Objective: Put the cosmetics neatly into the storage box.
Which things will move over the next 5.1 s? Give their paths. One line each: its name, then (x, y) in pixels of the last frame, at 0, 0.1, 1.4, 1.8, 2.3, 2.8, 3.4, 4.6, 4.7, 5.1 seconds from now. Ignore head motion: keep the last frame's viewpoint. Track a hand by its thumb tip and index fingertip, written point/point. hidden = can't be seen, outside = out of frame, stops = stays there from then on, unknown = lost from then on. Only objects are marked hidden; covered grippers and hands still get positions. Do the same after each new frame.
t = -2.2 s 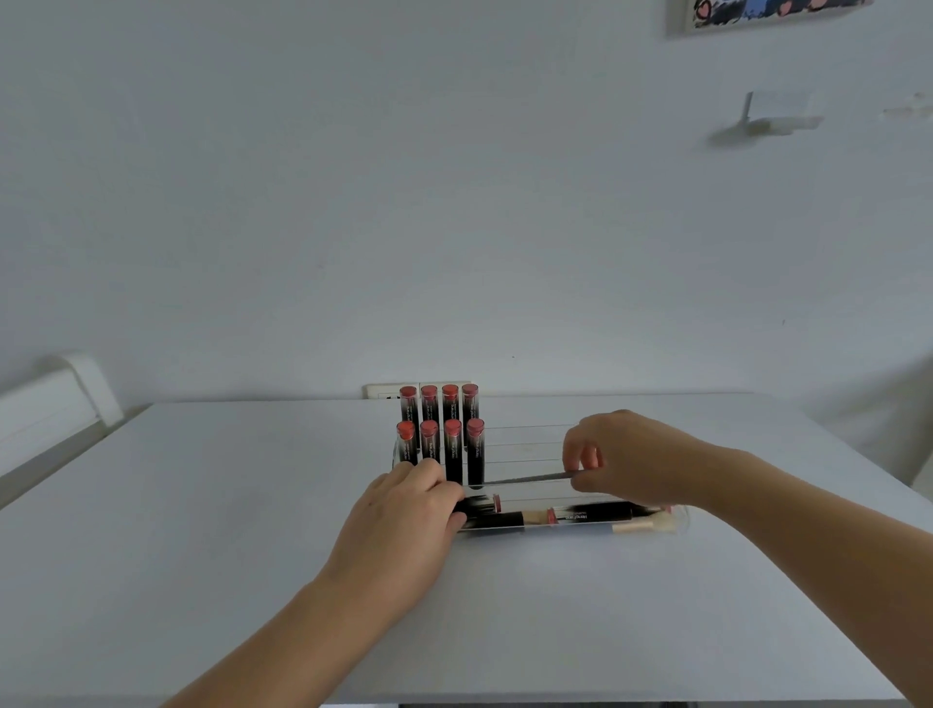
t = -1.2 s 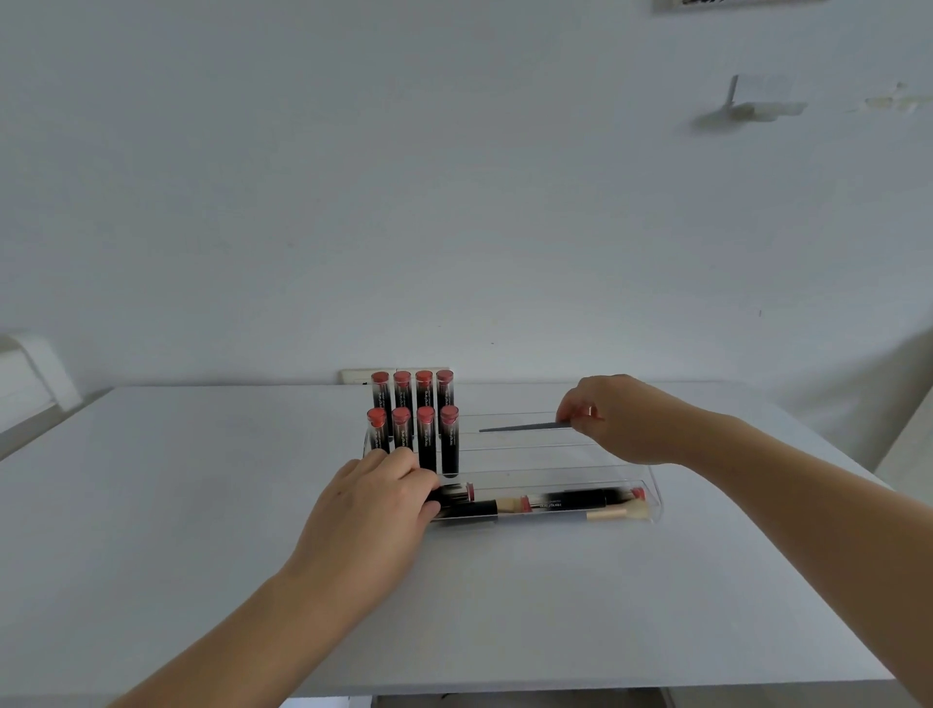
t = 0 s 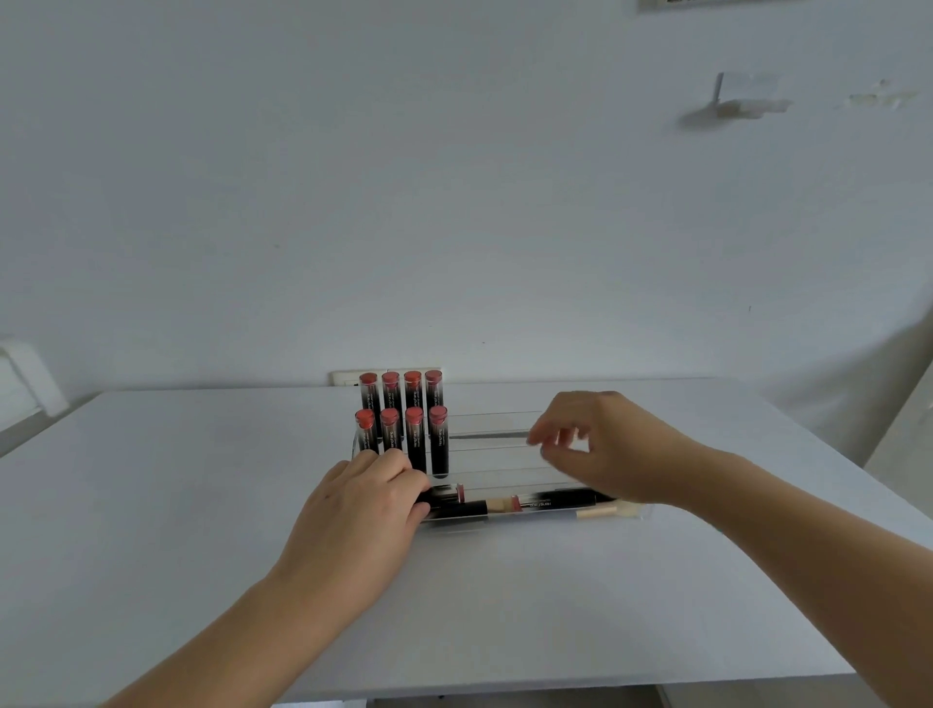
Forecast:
black lipstick with pink top: (442, 493) (442, 493) hidden hidden (368, 503) (369, 497) (372, 489) stops
black lipstick with pink top: (455, 509) (455, 509) (463, 509) (451, 510) (458, 509) (441, 515) (471, 508) (412, 480) (398, 477) (391, 488)
left hand: (418, 519)/(421, 503) (419, 516)/(422, 504) (403, 475)/(432, 486) (379, 504)/(409, 498) (377, 487)/(375, 469) (382, 501)/(375, 458) (380, 508)/(375, 452) (377, 500)/(367, 446) (374, 496)/(363, 442) (380, 498)/(371, 440)
right hand: (545, 443)/(527, 448) (519, 467)/(512, 474) (476, 499)/(481, 495) (475, 499)/(480, 492) (483, 498)/(492, 497) (434, 502)/(404, 494) (464, 516)/(462, 512) (416, 460)/(406, 444) (406, 458)/(395, 441) (396, 467)/(385, 449)

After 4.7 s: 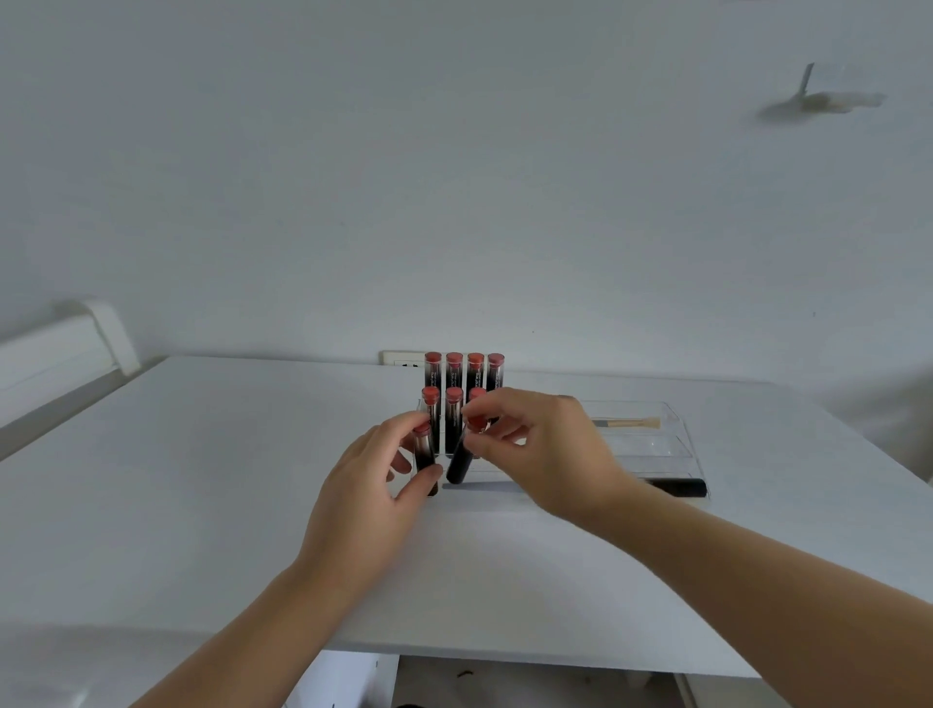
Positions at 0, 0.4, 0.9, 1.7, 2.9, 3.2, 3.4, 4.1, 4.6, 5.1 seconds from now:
black lipstick with pink top: (426, 458) (428, 459) (432, 455) (473, 467) (432, 460) stops
black lipstick with pink top: (464, 453) (454, 463) (495, 461) (513, 450) (455, 462) stops
left hand: (435, 470)/(427, 417) (440, 472)/(434, 416) (443, 472)/(438, 417) (490, 475)/(481, 424) (430, 463)/(438, 420) (438, 464)/(435, 425) (440, 472)/(437, 429) (441, 478)/(423, 427) stops
right hand: (470, 435)/(460, 418) (458, 443)/(448, 426) (497, 439)/(485, 429) (516, 429)/(505, 422) (458, 451)/(441, 425) (457, 442)/(446, 432) (451, 445)/(443, 433) (451, 457)/(460, 435) (463, 453)/(446, 424) (476, 454)/(458, 410)

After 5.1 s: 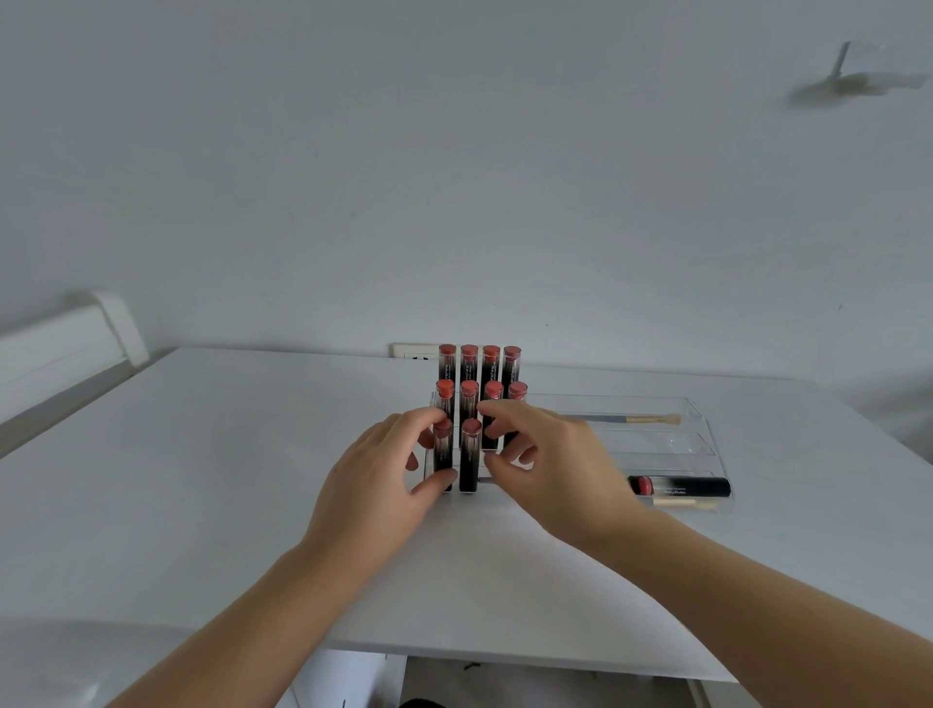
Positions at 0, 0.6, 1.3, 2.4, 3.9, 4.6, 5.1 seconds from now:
black lipstick with pink top: (685, 486) (685, 486) (685, 486) (685, 486) (617, 455) (502, 459) (495, 456)
medium gray-handled makeup brush: (589, 484) (553, 482) (561, 489) (641, 469) (625, 472) stops
left hand: (450, 478)/(441, 417) (453, 474)/(423, 405) (455, 477)/(421, 410) (457, 477)/(425, 417) (453, 475)/(425, 423) (453, 478)/(426, 425) (454, 477)/(432, 429)
right hand: (490, 450)/(472, 404) (560, 472)/(561, 478) (567, 479)/(568, 483) (652, 469)/(672, 474) (597, 443)/(600, 433) (498, 448)/(501, 435) (495, 462)/(491, 421)

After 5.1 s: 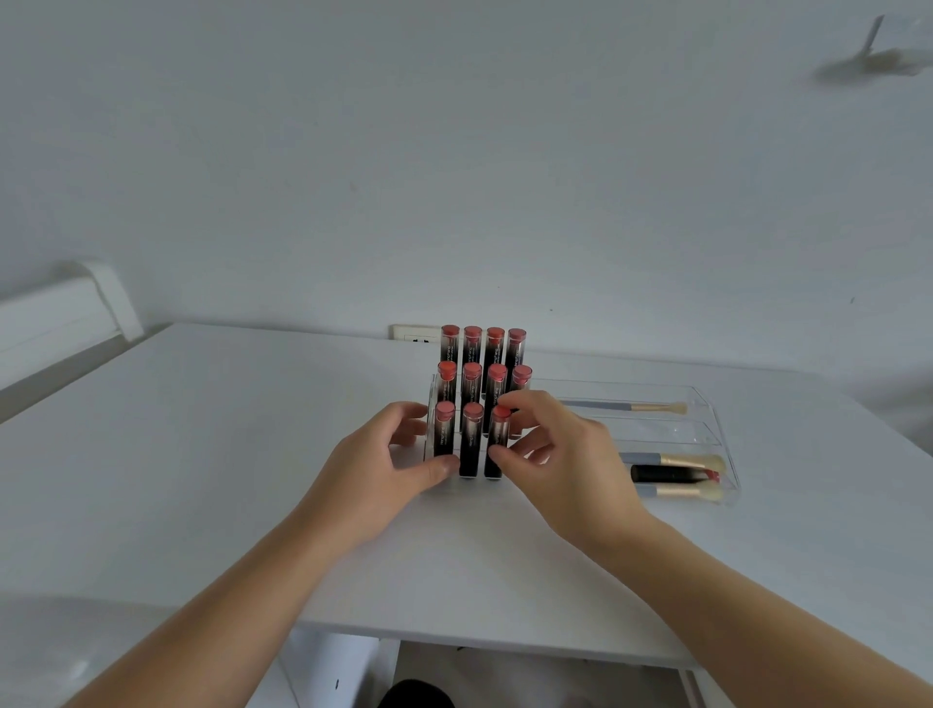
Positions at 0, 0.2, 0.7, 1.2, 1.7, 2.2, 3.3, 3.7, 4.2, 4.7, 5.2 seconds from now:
black lipstick with pink top: (675, 474) (675, 474) (675, 474) (675, 474) (675, 474) (675, 474) (648, 479) (664, 480) (689, 460) (660, 444) (586, 450)
right hand: (497, 447)/(494, 405) (498, 447)/(494, 399) (498, 451)/(494, 396) (500, 455)/(496, 396) (501, 455)/(500, 391) (499, 453)/(504, 392) (643, 461)/(624, 474) (655, 463)/(612, 470) (674, 464)/(663, 458) (645, 430)/(628, 402) (590, 438)/(579, 425)

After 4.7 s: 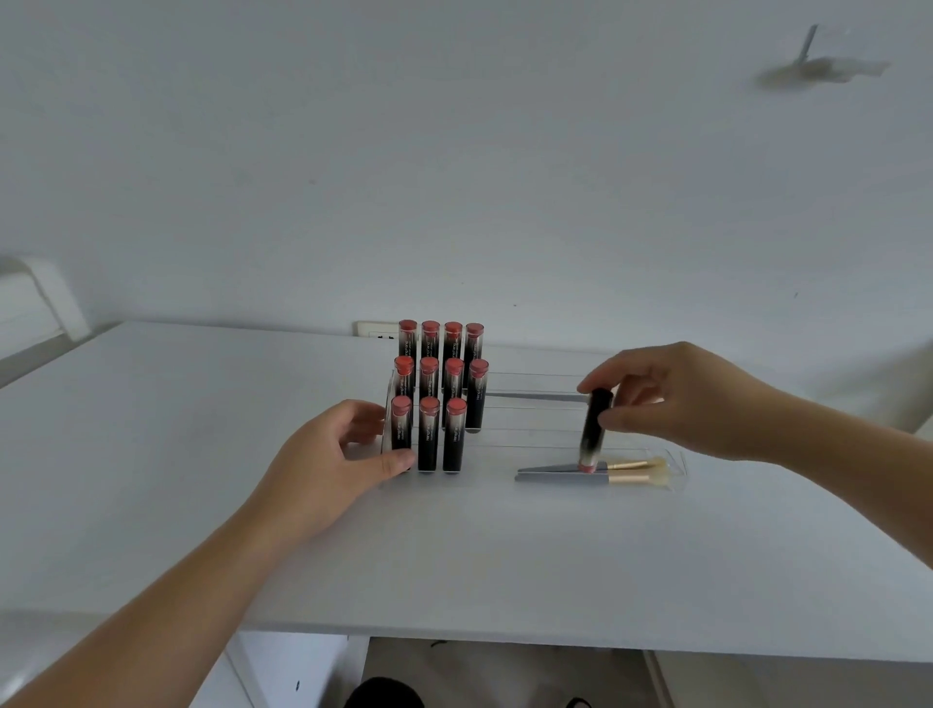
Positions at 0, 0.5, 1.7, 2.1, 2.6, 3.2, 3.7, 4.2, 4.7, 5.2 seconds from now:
black lipstick with pink top: (593, 429) (534, 438) (525, 420) (493, 430) (482, 432) stops
right hand: (596, 419)/(579, 393) (545, 428)/(534, 416) (511, 446)/(527, 431) (484, 452)/(496, 452) (482, 454)/(475, 440) (475, 455)/(483, 435) (472, 455)/(482, 435) (472, 451)/(477, 436) (478, 448)/(485, 420) (607, 452)/(600, 459)

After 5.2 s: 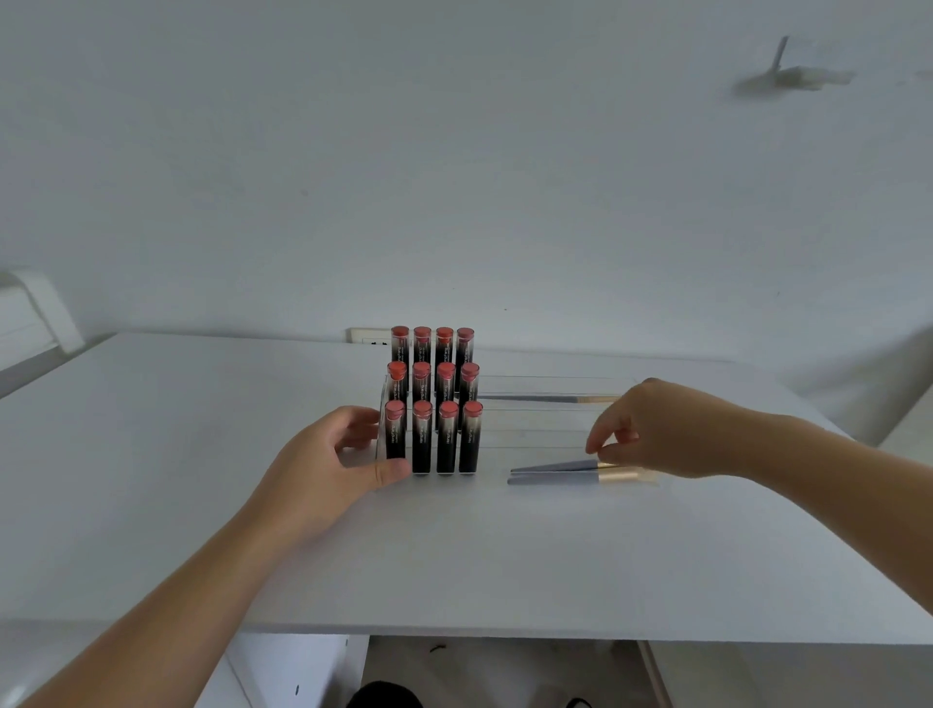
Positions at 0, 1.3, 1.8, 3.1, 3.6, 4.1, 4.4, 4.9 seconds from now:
medium gray-handled makeup brush: (583, 466) (583, 466) (583, 466) (589, 459) (585, 454) (596, 414) (588, 402) (593, 446)
large gray-handled makeup brush: (585, 477) (586, 478) (580, 468) (554, 470) stops
right hand: (595, 451)/(589, 458) (627, 476)/(621, 476) (647, 480)/(656, 470) (617, 449)/(617, 460) (627, 439)/(640, 447) (634, 412)/(637, 420) (626, 400)/(629, 410) (628, 429)/(639, 434)

